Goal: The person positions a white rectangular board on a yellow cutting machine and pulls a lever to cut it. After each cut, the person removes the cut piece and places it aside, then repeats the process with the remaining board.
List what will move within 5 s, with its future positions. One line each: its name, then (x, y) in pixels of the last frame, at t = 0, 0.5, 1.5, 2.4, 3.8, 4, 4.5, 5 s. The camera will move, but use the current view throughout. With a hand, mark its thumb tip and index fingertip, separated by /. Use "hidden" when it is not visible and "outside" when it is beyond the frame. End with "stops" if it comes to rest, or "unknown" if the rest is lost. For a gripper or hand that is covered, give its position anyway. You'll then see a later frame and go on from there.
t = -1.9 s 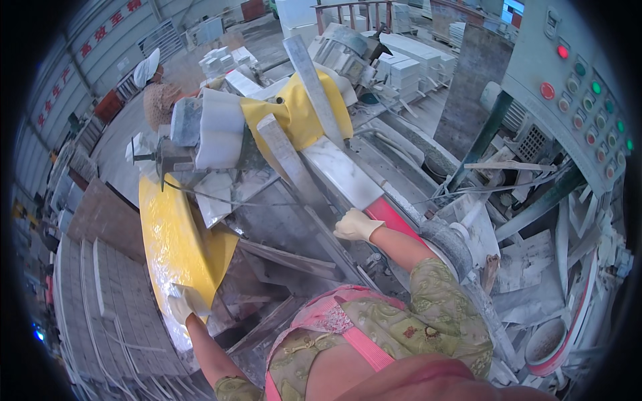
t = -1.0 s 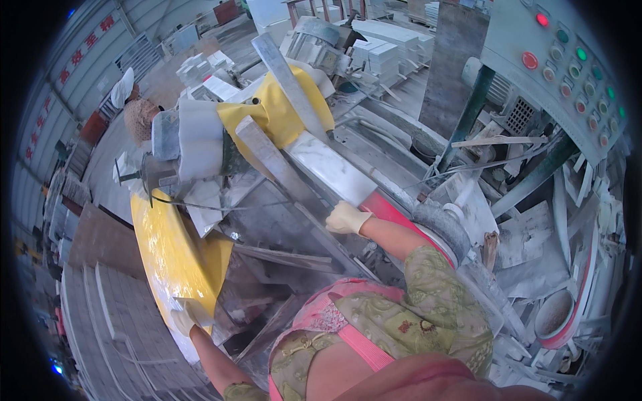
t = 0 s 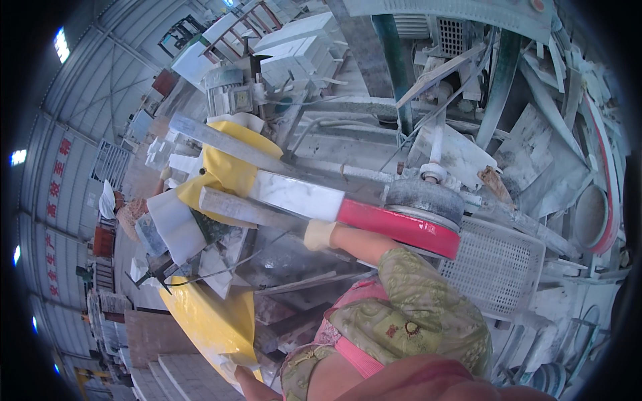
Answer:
white square marble tile: (324, 204) (324, 204) (324, 204) (344, 207) (251, 282) (224, 338) (237, 358) hidden
right hand: (317, 243)/(318, 243) (321, 242)/(323, 242) (324, 244)/(329, 240) (358, 221)/(336, 204) (252, 273)/(257, 271) (227, 335)/(228, 330) (259, 365)/(242, 349) (285, 201)/(280, 184)

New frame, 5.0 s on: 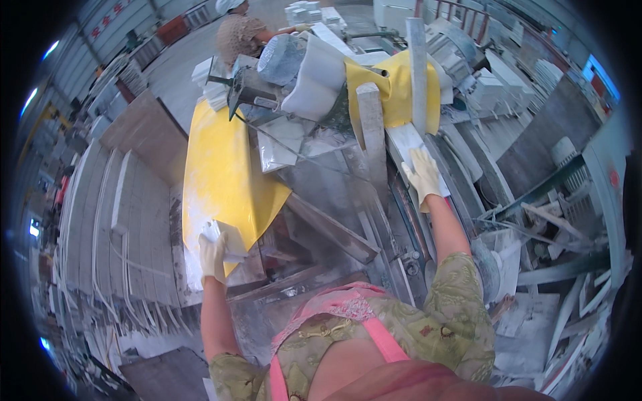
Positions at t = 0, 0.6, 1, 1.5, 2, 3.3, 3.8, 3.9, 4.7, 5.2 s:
white square marble tile: (429, 180) (427, 178) (438, 202) (439, 208) (439, 203) (229, 235) hidden hidden hidden hidden
white square marble tile: (408, 143) (408, 143) (408, 143) (408, 143) (408, 143) (408, 143) (408, 143) (414, 157) (428, 183) (431, 196)
left hand: (224, 236)/(211, 234) (227, 232)/(210, 237) (226, 228)/(206, 232) (224, 226)/(206, 226) (229, 228)/(210, 232) (227, 217)/(217, 227) (239, 225)/(207, 231) (238, 225)/(208, 231) (236, 221)/(210, 230) (225, 226)/(210, 227)
right hand: (403, 164)/(412, 150) (416, 178)/(421, 159) (432, 214)/(434, 191) (446, 235)/(442, 215) (444, 221)/(439, 193) (227, 245)/(227, 214) (374, 164)/(376, 153) (403, 158)/(408, 144) (425, 183)/(430, 165) (434, 217)/(437, 193)

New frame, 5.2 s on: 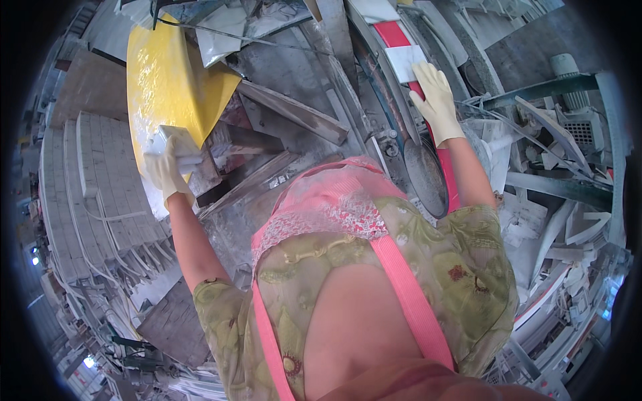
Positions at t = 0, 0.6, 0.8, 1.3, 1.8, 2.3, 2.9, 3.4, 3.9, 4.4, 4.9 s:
small stack of white marble tiles: (175, 147) (174, 145) (174, 146) (180, 144) (178, 141) (180, 153) (183, 157) (141, 158) (119, 124) (114, 5) outside
white square marble tile: (406, 63) (358, 36) (193, 117) (160, 157) hidden hidden hidden hidden hidden hidden hidden
left hand: (173, 138)/(160, 146) (175, 135)/(163, 147) (171, 132)/(164, 143) (182, 149)/(170, 147) (190, 140)/(177, 156) (162, 166)/(173, 161) (151, 179)/(171, 165) (122, 175)/(140, 158) (106, 133)/(118, 122) (94, 15)/(106, 6) outside
right hand: (413, 91)/(414, 65) (361, 38)/(361, 35) (231, 88)/(229, 85) (193, 163)/(190, 121) (194, 164)/(191, 148) (187, 141)/(186, 139) (187, 156)/(194, 139) (128, 158)/(137, 145) (163, 100)/(165, 81) (159, 105)/(163, 87) unknown

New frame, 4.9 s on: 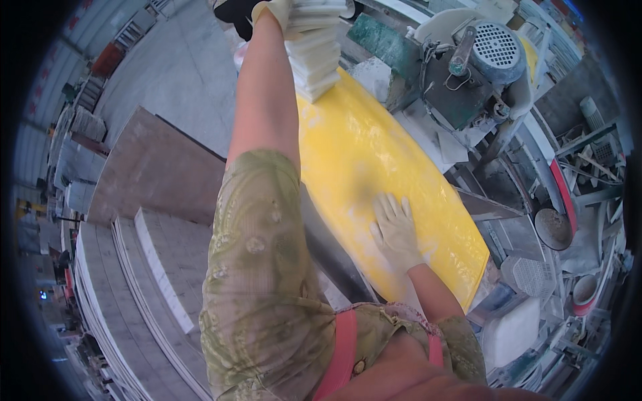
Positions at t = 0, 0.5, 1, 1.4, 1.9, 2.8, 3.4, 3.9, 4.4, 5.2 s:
small stack of white marble tiles: (315, 10) (324, 5) (324, 11) (326, 5) (302, 12) stops
thin white stone sliver: hidden hidden hidden hidden hidden hidden (525, 253) (543, 249) (531, 192) hidden
left hand: outside (299, 7)/outside (337, 18)/(354, 6) (333, 9)/(335, 4) (276, 52)/(282, 41) (357, 338)/(361, 343) (469, 294)/(461, 295) (477, 278)/(475, 272) (462, 261)/(452, 249) (426, 223)/(404, 225)

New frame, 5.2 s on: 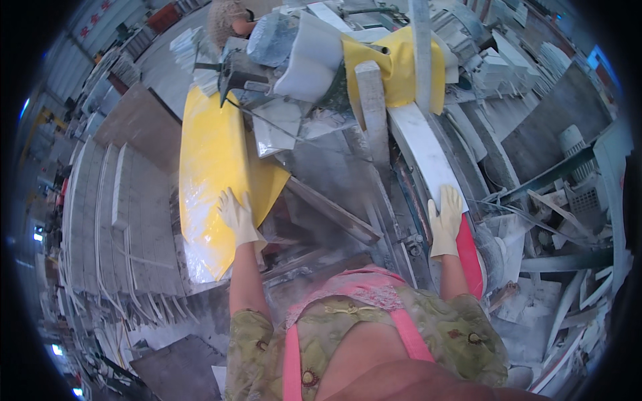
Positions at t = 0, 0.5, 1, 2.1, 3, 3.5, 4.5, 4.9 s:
white square marble tile: (448, 196) (448, 196) (448, 196) (448, 196) (448, 196) (448, 196) (448, 196) (463, 237)
right hand: (431, 203)/(445, 186) (428, 210)/(445, 193) (429, 212)/(446, 196) (435, 214)/(448, 202) (437, 219)/(454, 206) (436, 224)/(455, 209) (437, 230)/(457, 214) (449, 246)/(460, 224)

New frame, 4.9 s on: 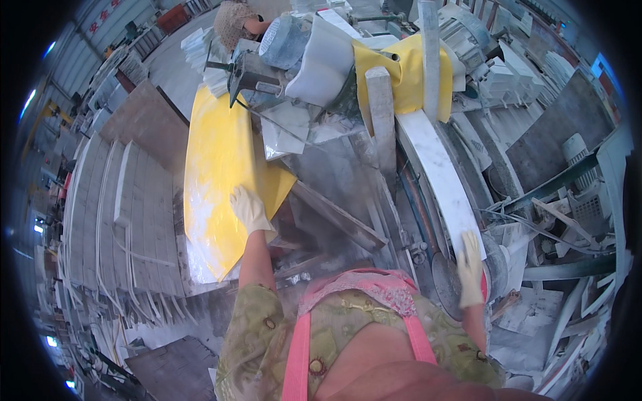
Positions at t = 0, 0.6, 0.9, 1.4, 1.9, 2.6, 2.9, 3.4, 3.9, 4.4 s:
white square marble tile: (468, 244) (472, 251) (466, 237) (469, 226) (296, 214) (214, 247) stops
white square marble tile: hidden (452, 209) (452, 209) (452, 209) (452, 209) (452, 209) (454, 210) (459, 211) (447, 183) (409, 176)
left hand: (250, 192)/(239, 185) (248, 191)/(239, 185) (249, 191)/(239, 185) (252, 192)/(242, 186) (247, 221)/(244, 219) (223, 244)/(214, 249) (217, 247)/(213, 248) (216, 247)/(210, 245) (216, 248)/(212, 247) (220, 245)/(220, 252)
right hand: (454, 253)/(465, 231) (464, 263)/(475, 238) (455, 250)/(463, 220) (456, 234)/(464, 209) (301, 217)/(301, 219) (276, 258)/(272, 237) (450, 223)/(456, 202) (448, 220)/(454, 196) (442, 195)/(439, 169) (405, 180)/(413, 180)

